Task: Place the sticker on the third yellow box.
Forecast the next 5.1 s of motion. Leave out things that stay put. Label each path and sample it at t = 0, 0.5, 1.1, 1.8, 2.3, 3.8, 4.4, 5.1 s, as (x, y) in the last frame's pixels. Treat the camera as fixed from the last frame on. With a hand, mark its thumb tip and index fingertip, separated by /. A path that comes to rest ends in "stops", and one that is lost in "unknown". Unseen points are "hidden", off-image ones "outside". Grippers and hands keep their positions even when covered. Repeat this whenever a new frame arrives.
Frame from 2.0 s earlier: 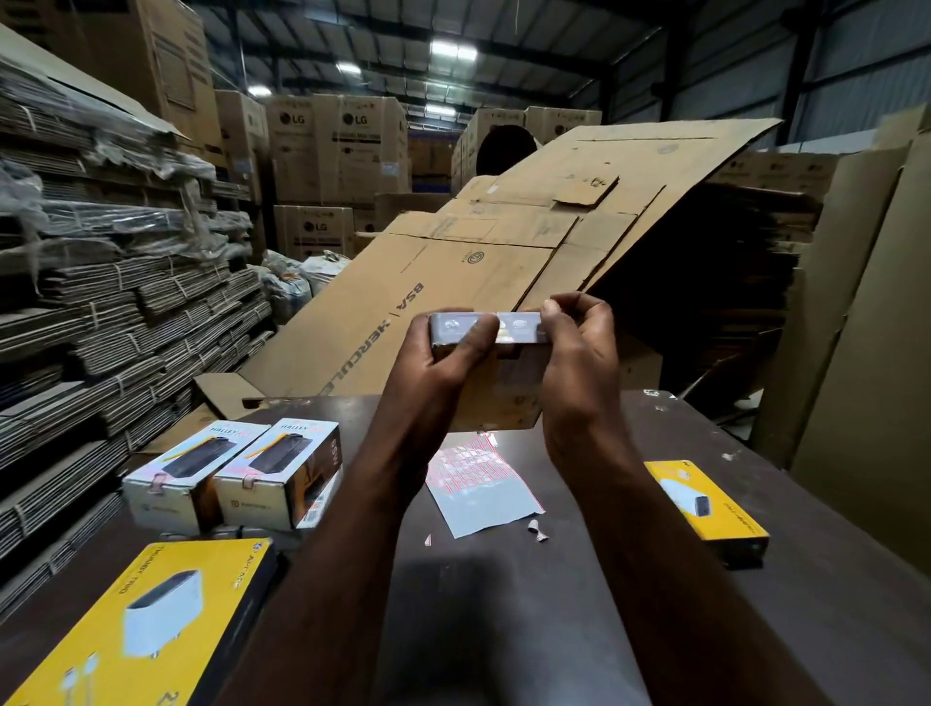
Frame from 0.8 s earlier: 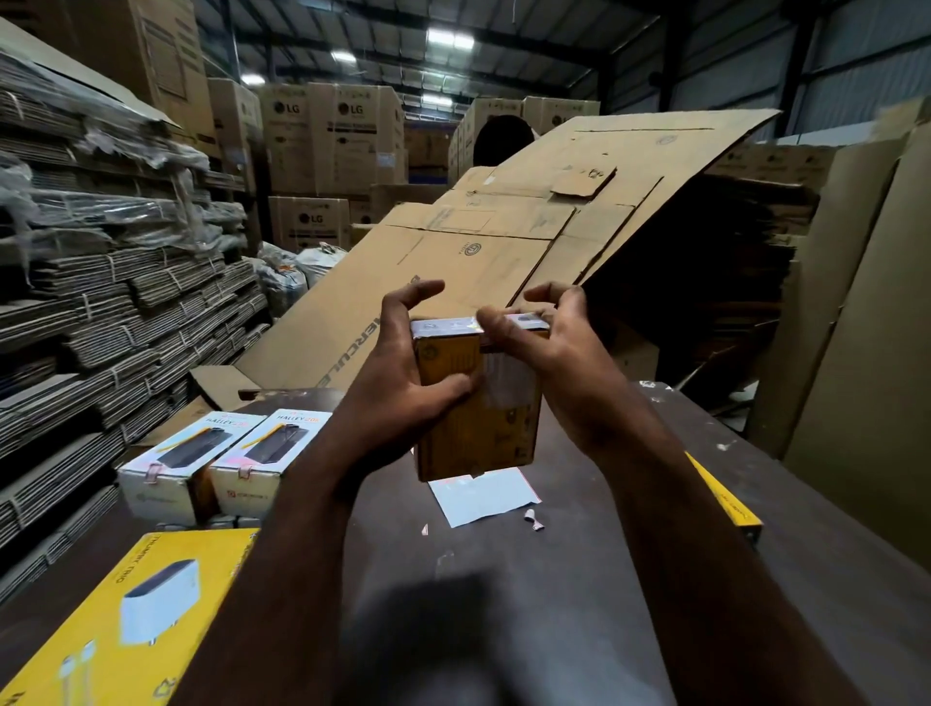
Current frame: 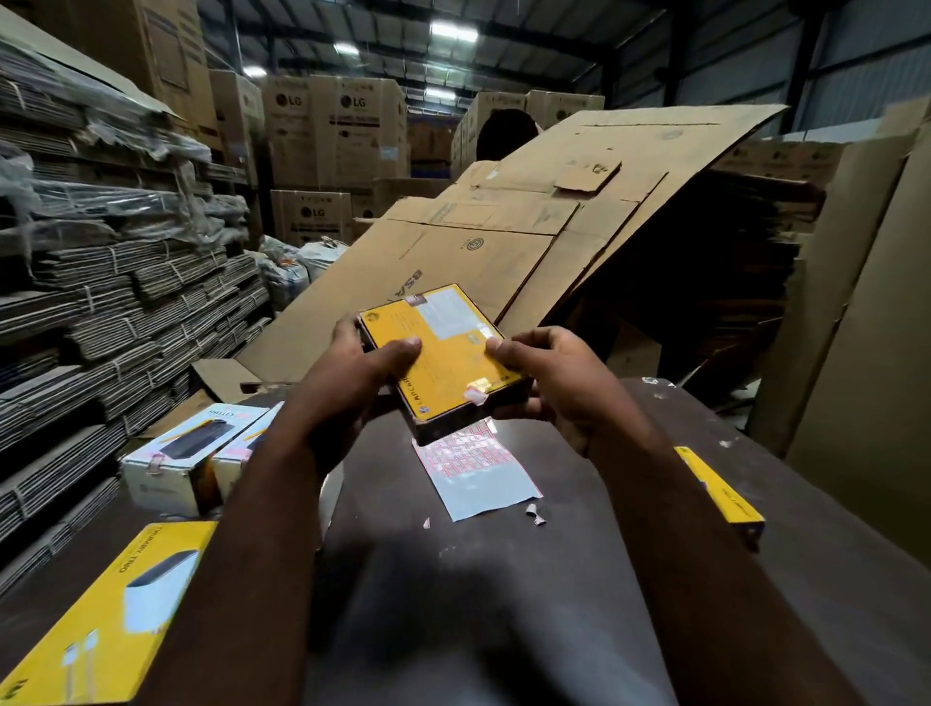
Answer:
yellow charger box: (441, 360) (448, 327) (438, 336) (442, 348) (437, 343) (435, 363) (437, 367) (452, 373)
left hand: (420, 341)/(397, 314) (425, 319)/(405, 301) (421, 324)/(397, 315) (433, 338)/(403, 320) (426, 334)/(395, 319) (427, 345)/(416, 349) (428, 350)/(418, 354) (432, 355)/(428, 348)
right hand: (485, 343)/(505, 342) (512, 322)/(503, 329) (451, 349)/(463, 342) (473, 344)/(475, 341) (471, 366)/(463, 342) (459, 381)/(448, 360) (457, 388)/(448, 367) (452, 397)/(475, 339)

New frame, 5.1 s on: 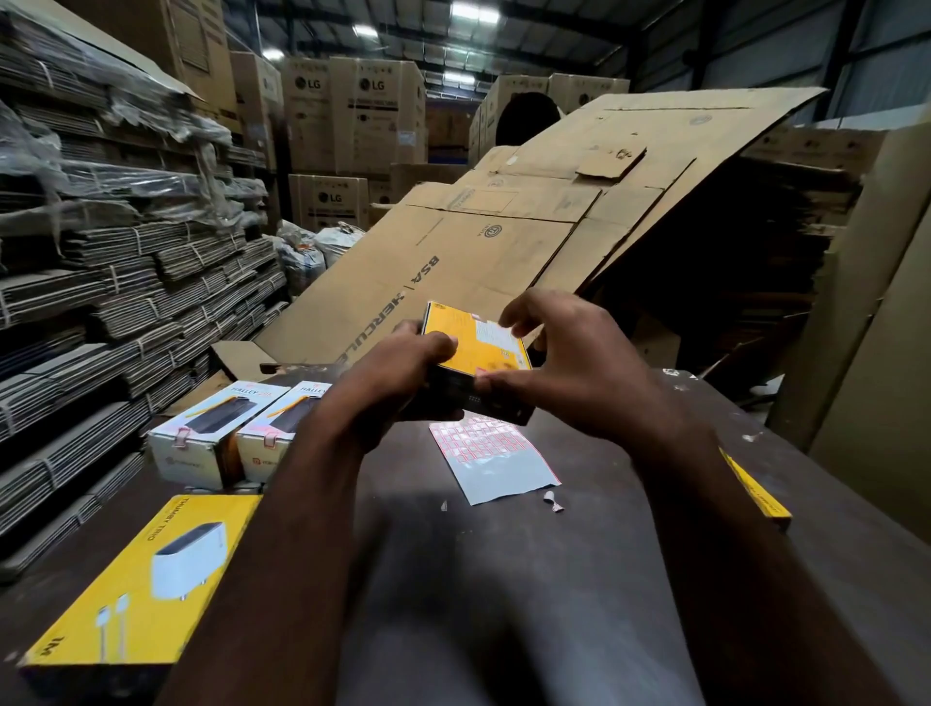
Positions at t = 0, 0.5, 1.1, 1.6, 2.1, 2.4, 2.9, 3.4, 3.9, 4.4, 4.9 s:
yellow charger box: (476, 355) (486, 313) (487, 325) (507, 323) (496, 320) (500, 323) (485, 305) (482, 309) (479, 317) (458, 361) (264, 469)
left hand: (455, 336)/(451, 330) (453, 300)/(460, 277) (465, 299)/(471, 315) (521, 336)/(503, 301) (488, 379)/(486, 318) (473, 366)/(489, 314) (479, 312)/(482, 296) (450, 321)/(465, 302) (462, 322)/(461, 308) (425, 335)/(405, 328) (226, 408)/(211, 435)
right hand: (476, 379)/(500, 321) (475, 351)/(470, 333) (503, 320)/(496, 328) (542, 283)/(525, 303) (471, 339)/(495, 300) (483, 351)/(488, 314) (477, 358)/(525, 267) (487, 373)/(519, 273) (496, 345)/(508, 300) (499, 309)/(486, 347) (329, 432)/(336, 485)

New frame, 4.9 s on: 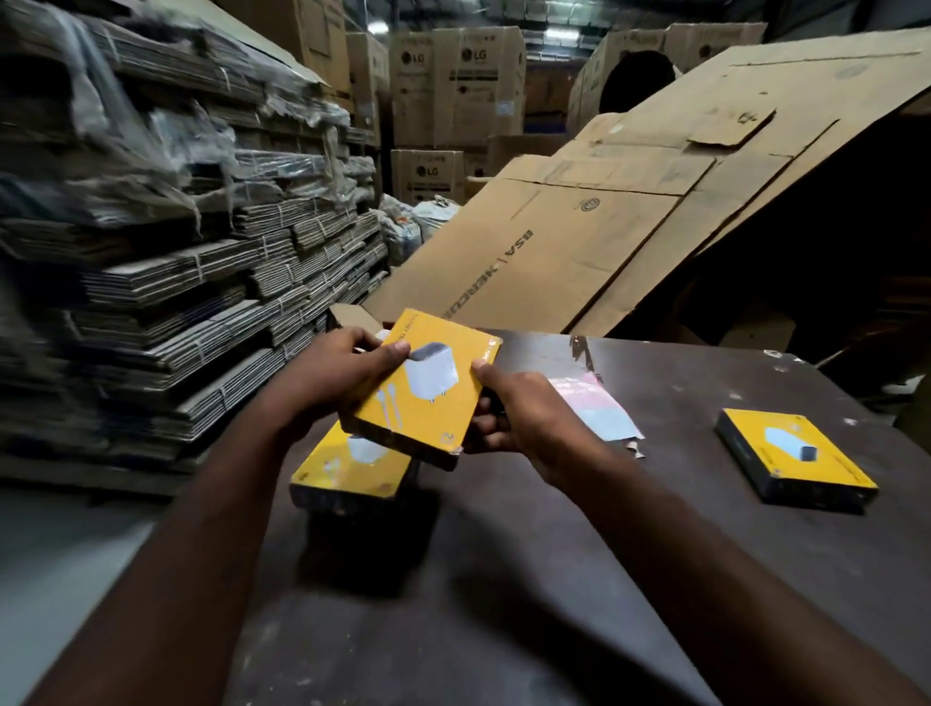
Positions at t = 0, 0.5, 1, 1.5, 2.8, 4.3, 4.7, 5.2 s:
yellow charger box: (423, 386) (372, 433) (368, 432) (372, 425) (354, 426) stops
yellow charger box: (796, 454) (796, 454) (796, 454) (796, 454) (803, 455) (567, 344) (568, 347) (563, 359)
small pink sticker: hidden hidden hidden hidden hidden (538, 409) (533, 413) (520, 417)
left hand: (407, 339)/(393, 358) (347, 397)/(334, 422) (344, 398)/(330, 414) (350, 393)/(328, 391) (763, 471)/(728, 453) (552, 280)/(534, 297) (565, 278)/(539, 289) (556, 280)/(528, 296)
right hand: (473, 362)/(476, 400) (406, 408)/(421, 448) (404, 401)/(415, 447) (411, 399)/(421, 444) (826, 463)/(834, 458) (596, 298)/(590, 288) (591, 293)/(595, 290) (612, 286)/(609, 285)

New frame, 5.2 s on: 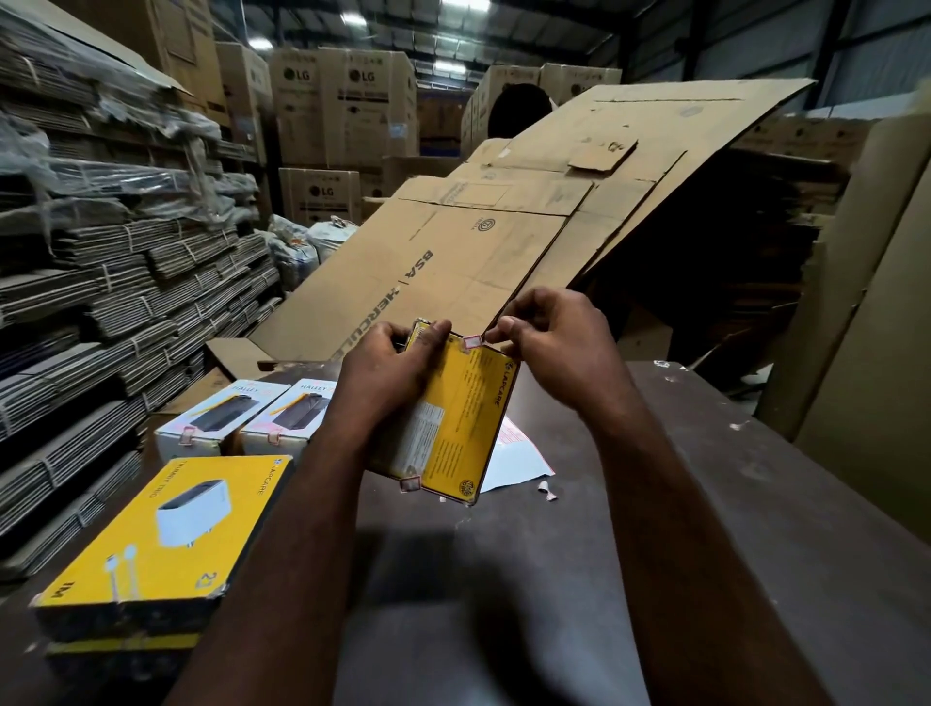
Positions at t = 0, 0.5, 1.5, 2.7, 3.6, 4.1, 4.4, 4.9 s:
yellow charger box: (449, 415) (451, 415) (448, 424) (430, 429) (422, 457) stops
small pink sticker: (410, 483) (409, 485) (406, 491) (379, 492) (348, 504) stops
left hand: (440, 312)/(413, 330) (452, 312)/(421, 330) (452, 319)/(421, 337) (438, 325)/(410, 351) (460, 356)/(431, 370) (462, 357)/(436, 368) (462, 356)/(435, 368) (470, 366)/(446, 364)
right hand: (504, 315)/(500, 314) (478, 333)/(483, 331) (484, 341)/(485, 337) (480, 345)/(479, 347) (467, 382)/(471, 383) (464, 392)/(476, 387) stops

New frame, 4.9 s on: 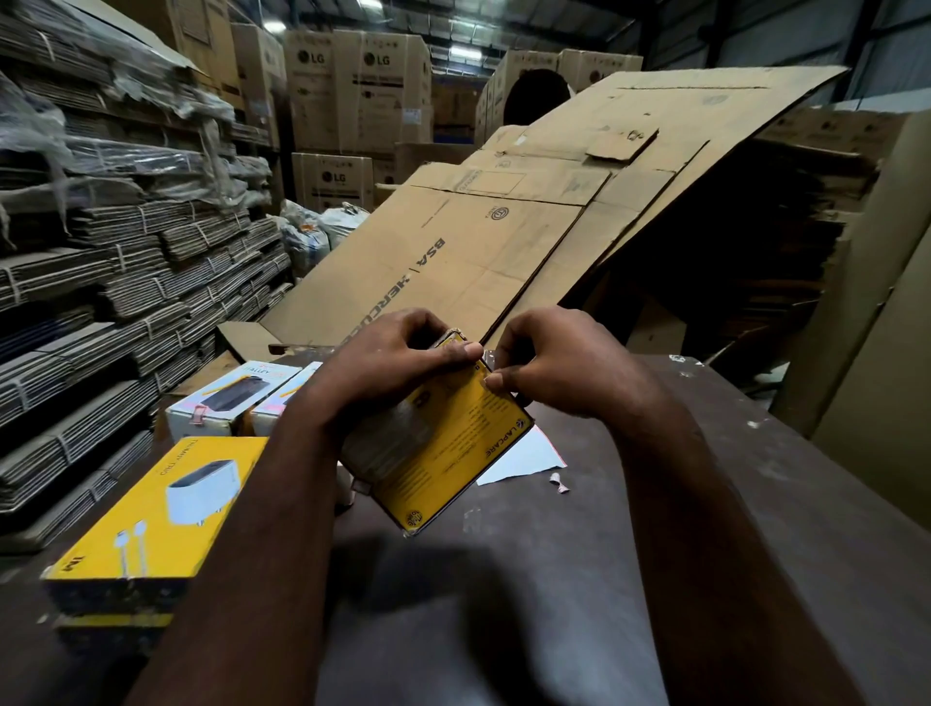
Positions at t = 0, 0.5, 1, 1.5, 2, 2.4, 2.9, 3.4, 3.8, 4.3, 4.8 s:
yellow charger box: (438, 438) (439, 433) (448, 434) (430, 420) (452, 367) (472, 370) (477, 349) (462, 329) (489, 341) (478, 367) (433, 324)
small pink sticker: (359, 486) (360, 482) (388, 470) (414, 460) (438, 450) (465, 454) (472, 430) hidden hidden hidden (451, 397)
left hand: (487, 351)/(461, 349) (485, 351)/(468, 346) (478, 363)/(482, 351) (455, 321)/(460, 326) (423, 256)/(428, 258) (464, 275)/(443, 263) (447, 234)/(442, 245) (433, 275)/(430, 255) (500, 280)/(466, 260) (461, 341)/(436, 268) (403, 296)/(363, 259)
right hand: (479, 378)/(494, 372) (488, 386)/(501, 364) (499, 410)/(492, 404) (472, 344)/(477, 377) (471, 310)/(482, 279) (484, 314)/(485, 278) (490, 279)/(523, 242) (467, 295)/(494, 249) (525, 275)/(532, 263) (478, 294)/(504, 266) (463, 324)/(476, 303)

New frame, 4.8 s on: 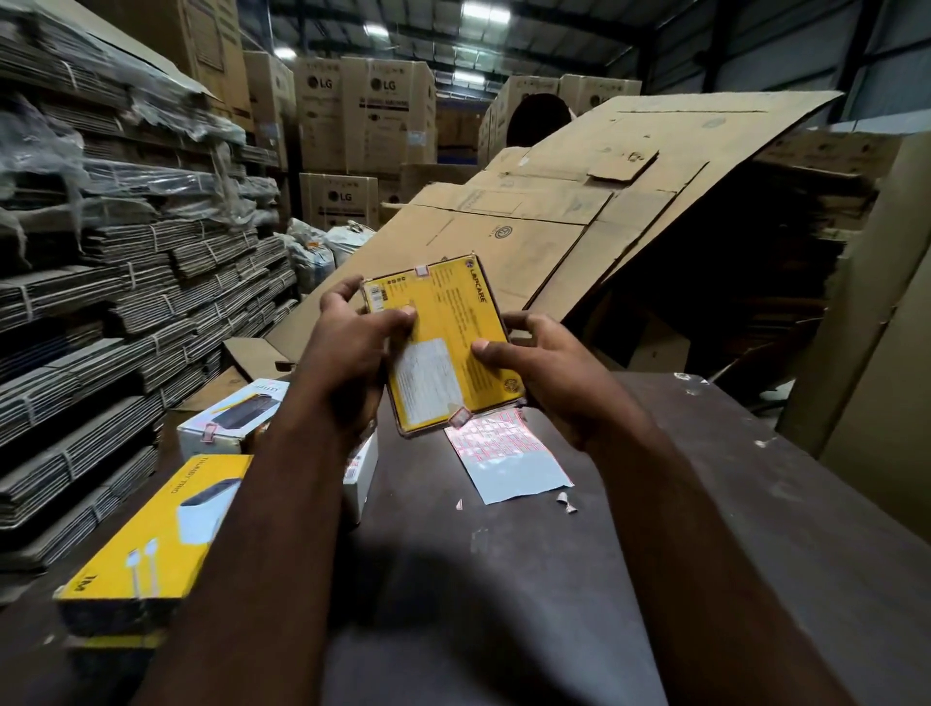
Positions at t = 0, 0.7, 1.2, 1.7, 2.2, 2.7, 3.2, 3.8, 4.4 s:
yellow charger box: (442, 344) (450, 316) (447, 315) (449, 330) (454, 331) (450, 332) (437, 329) stops
small pink sticker: (460, 416) (462, 340) (460, 340) (469, 345) (475, 344) (495, 322) (473, 336) (477, 320) (458, 339)
left hand: (413, 316)/(373, 279) (438, 311)/(408, 291) (438, 311)/(398, 295) (443, 321)/(407, 304) (448, 323)/(409, 297) (434, 324)/(400, 303) (426, 322)/(389, 303) (422, 315)/(386, 295) (429, 314)/(415, 313)
right hand: (472, 344)/(485, 323) (472, 321)/(485, 296) (456, 341)/(463, 331) (467, 344)/(473, 342) (478, 342)/(480, 340) (490, 320)/(493, 324) (472, 351)/(469, 325) (480, 314)/(479, 314) (462, 326)/(447, 335)

